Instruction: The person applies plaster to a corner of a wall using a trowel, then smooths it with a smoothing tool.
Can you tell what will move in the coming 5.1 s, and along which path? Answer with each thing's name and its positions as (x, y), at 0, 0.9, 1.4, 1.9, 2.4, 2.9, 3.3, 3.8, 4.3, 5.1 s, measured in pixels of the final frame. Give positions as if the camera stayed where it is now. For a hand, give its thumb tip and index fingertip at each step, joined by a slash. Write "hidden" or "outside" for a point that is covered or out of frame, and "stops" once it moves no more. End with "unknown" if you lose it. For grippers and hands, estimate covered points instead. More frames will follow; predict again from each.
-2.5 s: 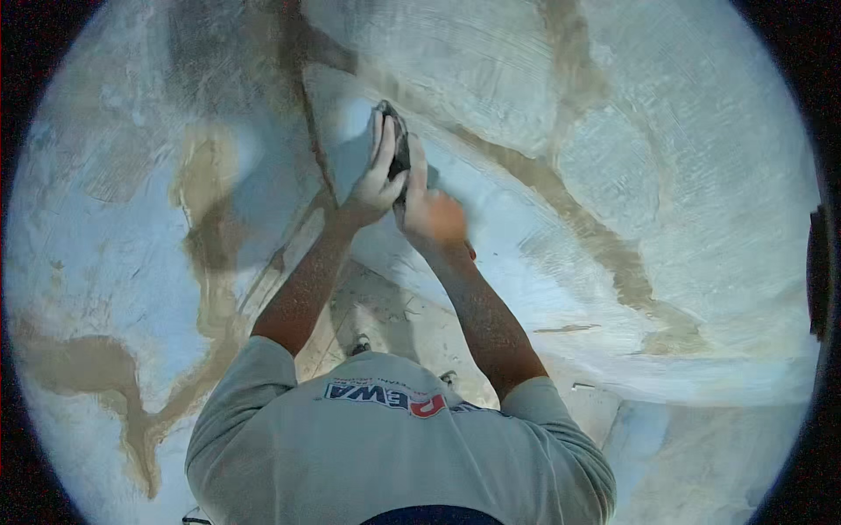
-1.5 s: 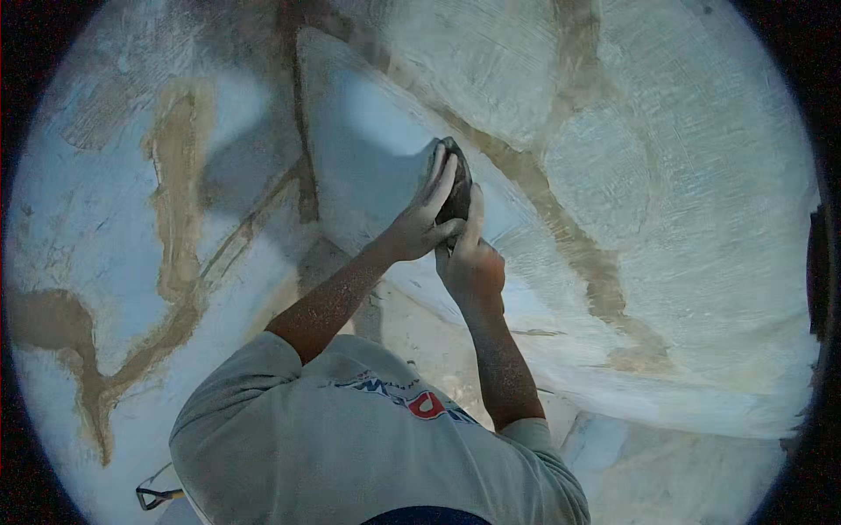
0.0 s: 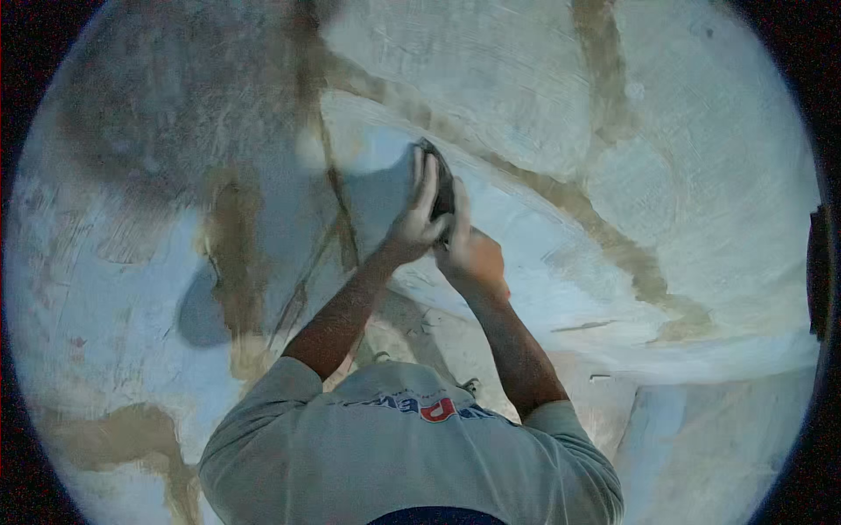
oval metal trowel with wooden handle: (442, 188) (424, 182) (407, 172) (437, 195) (439, 195) (431, 191) (418, 182) (546, 239) (534, 225) (443, 179)
left hand: (446, 216)/(429, 157) (432, 206)/(416, 148) (417, 197)/(405, 140) (439, 220)/(434, 162) (438, 218)/(430, 165) (438, 215)/(428, 163) (427, 197)/(412, 148) (550, 262)/(540, 210) (539, 249)/(526, 194) (448, 187)/(427, 144)
right hand: (446, 236)/(464, 188) (435, 234)/(446, 181) (427, 229)/(434, 179) (427, 242)/(464, 197) (422, 240)/(459, 195) (424, 238)/(458, 194) (431, 234)/(445, 177) (534, 288)/(566, 241) (524, 275)/(557, 225) (463, 233)/(468, 189)

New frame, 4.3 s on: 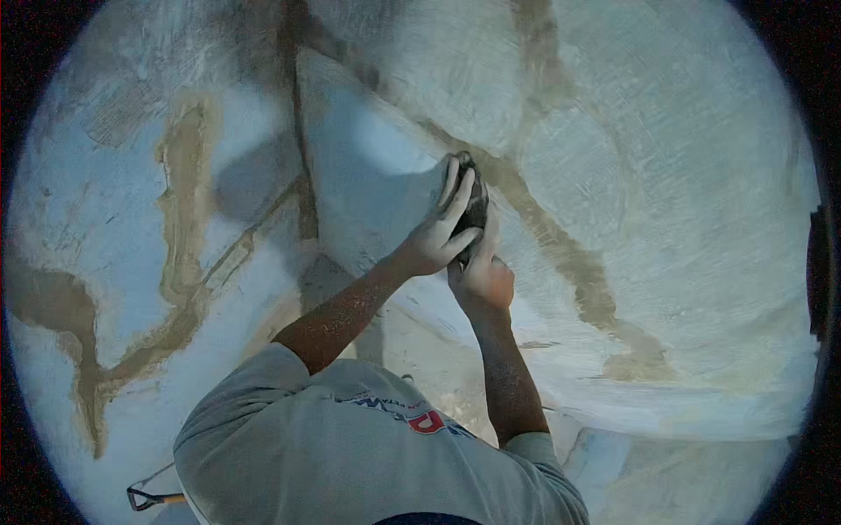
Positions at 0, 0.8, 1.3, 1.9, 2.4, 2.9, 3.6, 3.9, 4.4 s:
oval metal trowel with wooden handle: (472, 203) (389, 142) (539, 270) (500, 223) (384, 143) (520, 262) (475, 220) (420, 178) (522, 270)
left hand: (473, 229)/(466, 168) (393, 151)/(382, 107) (537, 295)/(536, 240) (504, 251)/(491, 189) (393, 160)/(378, 118) (527, 288)/(510, 232) (480, 245)/(466, 189) (425, 199)/(409, 151) (519, 295)/(516, 242)
right hand: (454, 254)/(496, 208) (397, 196)/(413, 157) (520, 317)/(559, 278) (483, 271)/(521, 229) (397, 192)/(404, 161) (508, 307)/(540, 268) (468, 267)/(492, 232) (419, 234)/(431, 204) (506, 315)/(543, 278)

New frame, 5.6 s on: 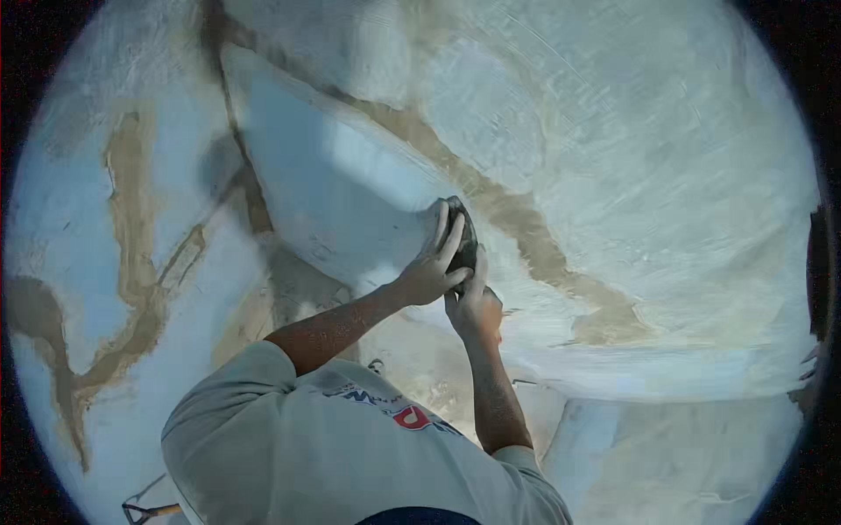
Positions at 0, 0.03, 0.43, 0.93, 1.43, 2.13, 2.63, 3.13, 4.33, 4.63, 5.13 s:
oval metal trowel with wooden handle: (464, 244) (467, 245) (447, 226) (290, 128) (322, 262) (397, 284) (395, 272) (348, 273) (335, 288) (337, 294) (344, 305)
left hand: (461, 268)/(452, 211) (466, 271)/(457, 215) (454, 258)/(439, 199) (298, 148)/(295, 119) (319, 259)/(330, 262) (300, 78)/(280, 61) (271, 74)/(252, 56) (374, 121)/(393, 96) (299, 35)/(313, 2) outside unknown
right hand: (449, 284)/(478, 246) (453, 286)/(483, 248) (436, 272)/(466, 234) (302, 180)/(316, 149) (314, 294)/(328, 280) (401, 295)/(403, 289) (399, 289)/(401, 282) (357, 289)/(361, 283) (336, 296)/(341, 289) (335, 298)/(338, 295) (343, 264)/(343, 260)

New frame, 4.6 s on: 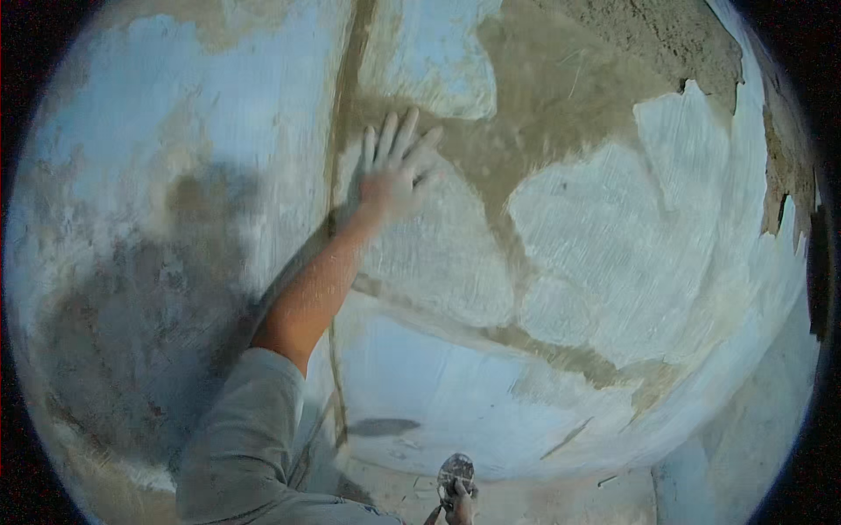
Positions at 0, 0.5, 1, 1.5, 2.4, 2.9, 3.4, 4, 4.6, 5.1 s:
oval metal trowel with wooden handle: (456, 478) (465, 484) (475, 490) (461, 504) (408, 450) (368, 471) outside outside hidden hidden
left hand: (432, 177)/(436, 135) (451, 73)/(443, 36) (441, 88)/(446, 54) (491, 178)/(498, 155) (405, 437)/(415, 451) (392, 485)/(386, 495) outside outside unknown
right hand: (456, 481)/(456, 479) (461, 451)/(458, 449) (463, 473)/(461, 468) (466, 489)/(464, 483) (454, 519)/(466, 520) unknown

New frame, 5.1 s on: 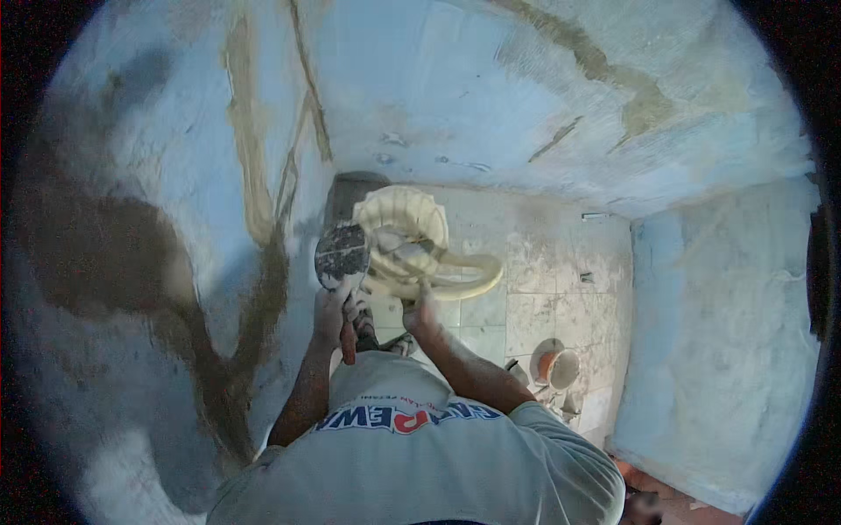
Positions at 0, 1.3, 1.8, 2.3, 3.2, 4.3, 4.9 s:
oval metal trowel with wooden handle: (342, 257) (554, 205) (530, 192) (514, 163) (449, 161) outside outside
cream plastic chair: (411, 249) (422, 242) (394, 247) (393, 264) (380, 277) hidden (387, 89)
left hand: (345, 288)/(348, 298) (381, 295)/(386, 283) (372, 290)/(366, 293) (383, 316)/(369, 325) (382, 324)/(368, 335) (280, 155)/(274, 145) (251, 17)/(264, 27)
right hand: (421, 279)/(414, 277) (553, 228)/(555, 232) (533, 211)/(534, 213) (526, 181)/(523, 185) (459, 175)/(468, 180) outside outside

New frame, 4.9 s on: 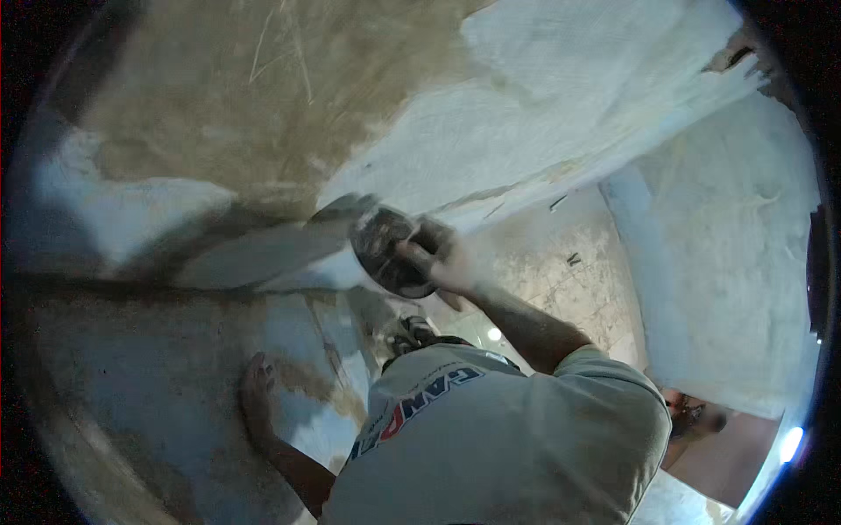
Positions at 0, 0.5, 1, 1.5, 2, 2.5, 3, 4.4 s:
oval metal trowel with wooden handle: (394, 252) (413, 211) (379, 229) (378, 196) (378, 182) (389, 199) (386, 194) (394, 188)
left hand: (265, 397)/(268, 376) (286, 374)/(288, 361) (325, 306)/(326, 284) (367, 200)/(359, 189) (380, 191)/(365, 181) (378, 203)/(370, 192) (372, 197)/(369, 186) (376, 188)/(361, 172)
right hand: (400, 248)/(400, 237) (421, 207)/(416, 192) (391, 219)/(401, 220) (389, 186)/(387, 184) (389, 169)/(388, 166) (398, 189)/(392, 179) (395, 177)/(393, 164) (406, 174)/(387, 158)

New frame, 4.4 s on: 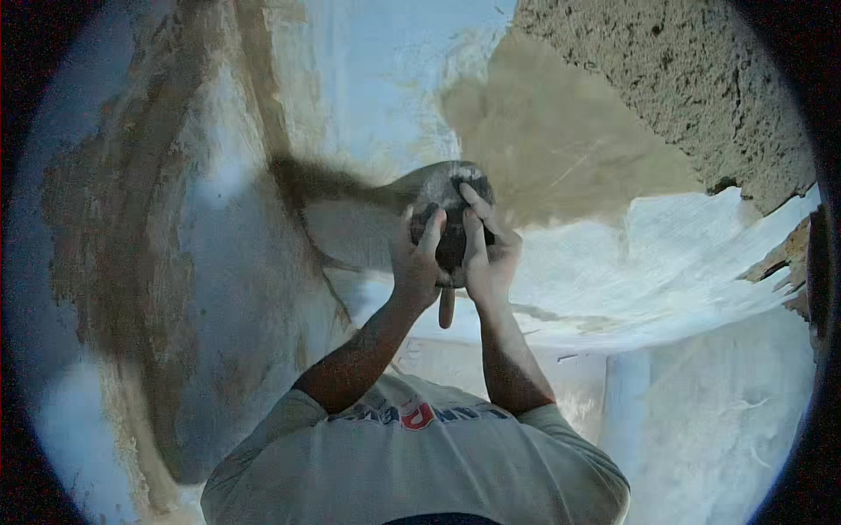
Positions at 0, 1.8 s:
oval metal trowel with wooden handle: (452, 222) (439, 160)
left hand: (437, 214)/(432, 196) (418, 157)/(422, 144)
right hand: (472, 211)/(465, 187) (467, 156)/(455, 121)

